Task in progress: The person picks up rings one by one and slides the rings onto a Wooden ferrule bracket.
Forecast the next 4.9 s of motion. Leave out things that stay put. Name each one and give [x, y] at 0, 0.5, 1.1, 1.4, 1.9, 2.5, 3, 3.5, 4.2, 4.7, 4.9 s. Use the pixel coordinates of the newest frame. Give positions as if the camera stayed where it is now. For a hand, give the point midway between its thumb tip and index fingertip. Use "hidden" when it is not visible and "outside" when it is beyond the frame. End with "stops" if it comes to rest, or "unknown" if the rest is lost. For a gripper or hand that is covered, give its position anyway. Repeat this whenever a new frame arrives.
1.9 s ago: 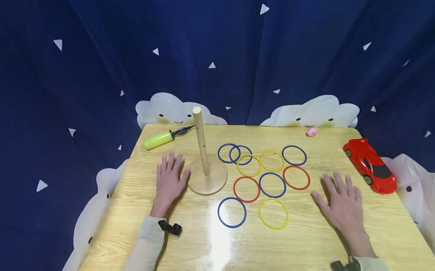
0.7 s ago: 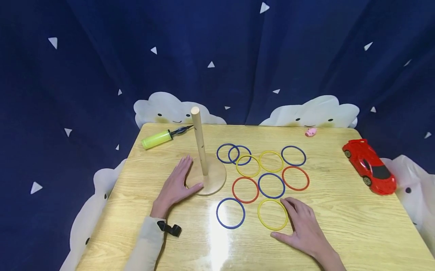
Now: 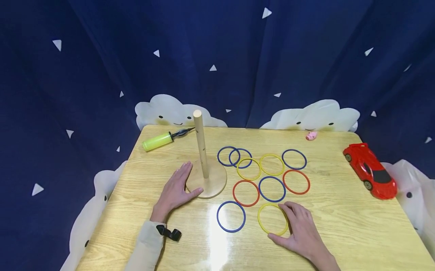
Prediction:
yellow plastic ring: [273, 220] [272, 222] [276, 217] [282, 199] [270, 152] [213, 126] [202, 138] [204, 163] [207, 180] stops
right hand: [276, 221] [274, 223] [278, 218] [284, 199] [273, 150] [218, 127] [207, 138] [208, 163] [210, 179] [221, 180] [230, 186]

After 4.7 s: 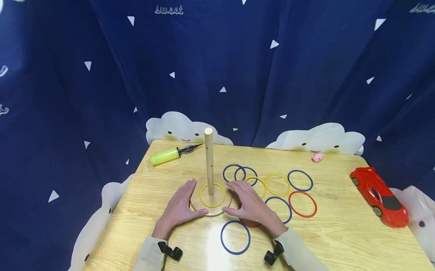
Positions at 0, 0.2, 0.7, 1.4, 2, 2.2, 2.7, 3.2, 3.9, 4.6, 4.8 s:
right hand: [226, 196] [235, 202] [269, 205] [294, 200] [307, 201] [305, 202] stops

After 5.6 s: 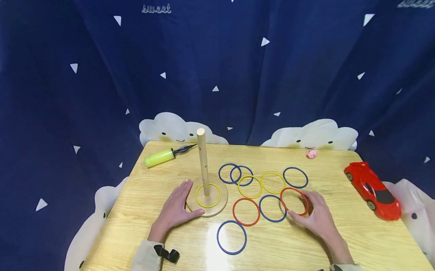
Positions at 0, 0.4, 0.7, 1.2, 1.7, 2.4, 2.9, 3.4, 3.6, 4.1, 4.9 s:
red plastic ring: [294, 202] [286, 190] [279, 178] [263, 157] [231, 141] [208, 141] [208, 161] [211, 179] [212, 184] [214, 190] [215, 191]
right hand: [296, 202] [288, 191] [282, 179] [266, 156] [235, 141] [211, 142] [211, 161] [213, 178] [213, 184] [215, 190] [226, 196]

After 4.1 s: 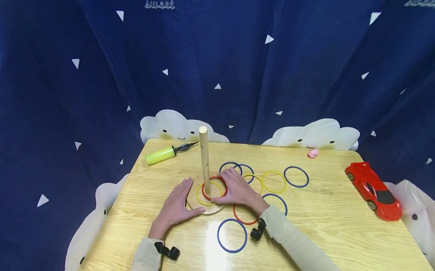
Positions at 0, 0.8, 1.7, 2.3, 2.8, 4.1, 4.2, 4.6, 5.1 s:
blue plastic ring: [232, 236] [232, 236] [232, 236] [231, 238] [229, 242] [229, 250] [229, 250] [233, 239] [242, 208]
right hand: [216, 188] [227, 195] [241, 229] [236, 238] [232, 243] [230, 250] [230, 251] [234, 239] [244, 207]

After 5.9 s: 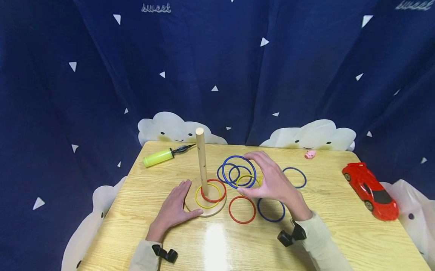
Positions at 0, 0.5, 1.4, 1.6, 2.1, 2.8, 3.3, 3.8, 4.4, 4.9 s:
blue plastic ring: [239, 172] [230, 154] [209, 133] [207, 134] [205, 156] [206, 186] [207, 190] [206, 185] stops
right hand: [243, 174] [234, 155] [214, 134] [212, 135] [210, 156] [209, 185] [209, 190] [211, 183] [227, 185] [246, 185]

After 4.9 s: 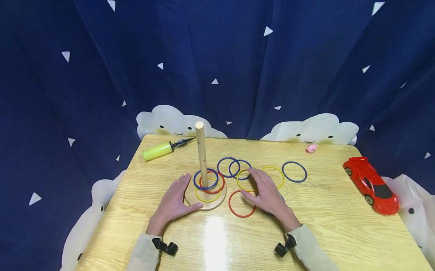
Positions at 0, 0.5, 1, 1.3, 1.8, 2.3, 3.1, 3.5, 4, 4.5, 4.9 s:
blue plastic ring: [294, 172] [294, 172] [294, 172] [294, 172] [295, 172] [295, 173] [296, 175] [297, 173] [296, 173] [291, 167] [284, 162]
right hand: [246, 180] [274, 174] [297, 170] [301, 172] [299, 172] [299, 174] [299, 176] [300, 175] [299, 175] [295, 169] [288, 164]

